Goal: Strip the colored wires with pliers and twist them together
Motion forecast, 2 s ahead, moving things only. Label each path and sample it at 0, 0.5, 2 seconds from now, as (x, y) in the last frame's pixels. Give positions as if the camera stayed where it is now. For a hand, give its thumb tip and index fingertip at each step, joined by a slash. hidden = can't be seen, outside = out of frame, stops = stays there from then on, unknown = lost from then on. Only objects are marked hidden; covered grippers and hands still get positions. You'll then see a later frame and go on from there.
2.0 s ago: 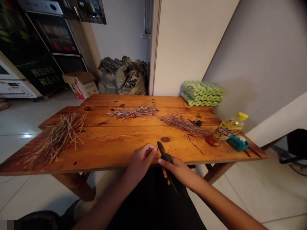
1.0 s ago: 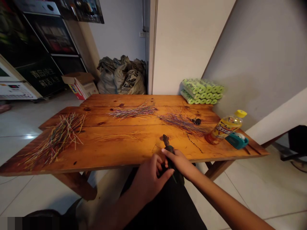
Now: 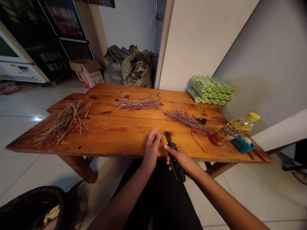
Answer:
left hand: (161, 134)/(159, 129) (161, 135)/(161, 135) (167, 151)/(168, 148)

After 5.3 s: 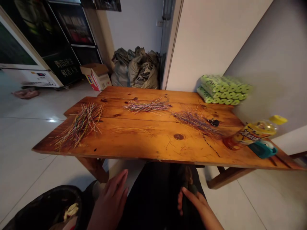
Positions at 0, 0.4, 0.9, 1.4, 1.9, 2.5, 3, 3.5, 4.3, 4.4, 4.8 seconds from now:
dark green-handled pliers: (189, 187) (186, 182) (189, 176) (187, 171) (184, 169) (183, 168) (180, 159) (177, 154) (193, 159) (196, 162) (199, 167)
left hand: (128, 187)/(132, 170) (149, 169)/(151, 153) (155, 170)/(156, 155) (159, 170)/(160, 159) (170, 151)/(171, 155) (170, 148)/(170, 151) (190, 187)/(183, 168) (188, 180)/(182, 167) (155, 147)/(154, 147) stops
right hand: (182, 185)/(180, 199) (180, 175)/(176, 184) (182, 166)/(179, 175) (179, 163)/(181, 175) (176, 163)/(178, 177) (173, 162)/(177, 175) (172, 154)/(174, 168) (168, 149)/(171, 162) (190, 146)/(184, 154) (191, 150)/(185, 158) (195, 155)/(188, 163)

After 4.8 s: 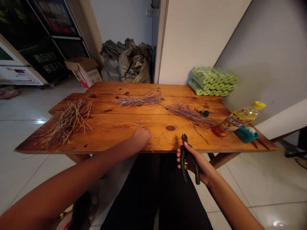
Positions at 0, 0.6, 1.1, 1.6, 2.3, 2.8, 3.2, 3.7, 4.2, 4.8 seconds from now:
dark green-handled pliers: (188, 154) (187, 156) (180, 159) (181, 159) (167, 156) (165, 153) (166, 152) (168, 147) (168, 142) (171, 146)
thin wire strand: (163, 134) (163, 134) (163, 134) (163, 134) (156, 138) (157, 137) (158, 137) (160, 139) (160, 138) (162, 136)
left hand: (146, 138)/(146, 139) (145, 137)/(144, 137) (146, 140)/(144, 138) (146, 138)/(145, 137) (148, 134)/(146, 134) (150, 137)/(148, 135) (153, 135)/(150, 134) (185, 172)/(177, 159) (183, 166)/(178, 155) (162, 137)/(161, 131)
right hand: (184, 143)/(178, 151) (183, 145)/(178, 153) (174, 149)/(171, 157) (175, 148)/(173, 157) (161, 146)/(160, 154) (160, 143)/(159, 152) (161, 143)/(160, 152) (163, 140)/(163, 152) (162, 136)/(163, 149) (165, 140)/(166, 150)

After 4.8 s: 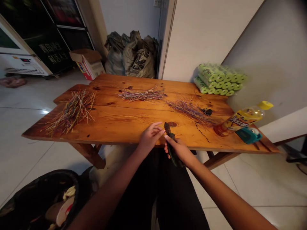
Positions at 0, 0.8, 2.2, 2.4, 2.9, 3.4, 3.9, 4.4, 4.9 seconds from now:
dark green-handled pliers: (171, 141) (167, 138) (174, 135) (175, 137) (188, 135) (199, 149) (194, 151) (172, 147) (171, 145)
left hand: (163, 131)/(162, 126) (159, 122)/(161, 122) (172, 138)/(170, 134) (157, 125)/(157, 126) (146, 133)/(147, 131) (150, 133)/(149, 131) (149, 134)/(149, 131) (149, 128)/(149, 126) (150, 129)/(150, 127)
right hand: (165, 135)/(166, 145) (163, 132)/(160, 141) (167, 129)/(168, 140) (169, 130)/(168, 140) (187, 125)/(178, 131) (198, 139)/(189, 143) (192, 142)/(184, 146) (165, 143)/(168, 152) (163, 141)/(166, 149)

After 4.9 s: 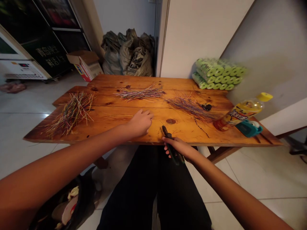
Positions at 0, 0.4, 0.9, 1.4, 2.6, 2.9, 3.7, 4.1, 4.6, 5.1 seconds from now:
dark green-handled pliers: (170, 142) (171, 141) (171, 140) (170, 140) (173, 142) (171, 142) (176, 143) (173, 143) (171, 142) (171, 142)
left hand: (149, 127)/(149, 125) (149, 126)/(148, 125) (148, 125)/(149, 123) (148, 125)/(148, 123) (159, 126)/(159, 124) (160, 125)/(159, 123) (158, 127)/(158, 126) (158, 127)/(158, 125) (159, 125)/(160, 123) (159, 125)/(160, 122)
right hand: (162, 138)/(165, 146) (163, 139)/(165, 144) (163, 139)/(167, 145) (164, 138)/(166, 144) (167, 140)/(167, 145) (164, 141)/(166, 146) (170, 142)/(170, 146) (167, 142)/(168, 145) (167, 141)/(166, 145) (167, 139)/(165, 143)

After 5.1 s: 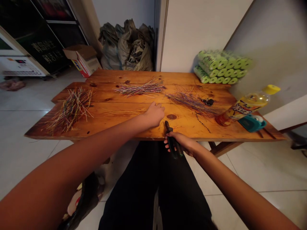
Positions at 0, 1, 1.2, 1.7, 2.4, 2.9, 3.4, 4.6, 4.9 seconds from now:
dark green-handled pliers: (171, 137) (173, 131) (172, 130) (176, 127) (172, 129) (170, 133) stops
thin wire strand: (164, 119) (165, 125) (163, 124) (166, 123) (159, 117) (158, 117) (160, 118) (160, 124) (160, 129)
left hand: (159, 121)/(161, 117) (180, 144)/(175, 140) (186, 152)/(179, 137) (178, 138)/(176, 137) (155, 115)/(156, 114) (157, 115)/(155, 114) (160, 116)/(158, 116) (174, 140)/(166, 131) (183, 157)/(173, 140)
right hand: (167, 135)/(166, 139) (168, 127)/(169, 136) (167, 127)/(168, 136) (170, 124)/(171, 133) (168, 124)/(164, 130) (166, 127)/(162, 134) (165, 125)/(163, 134) (165, 127)/(166, 137) (163, 128)/(165, 139)

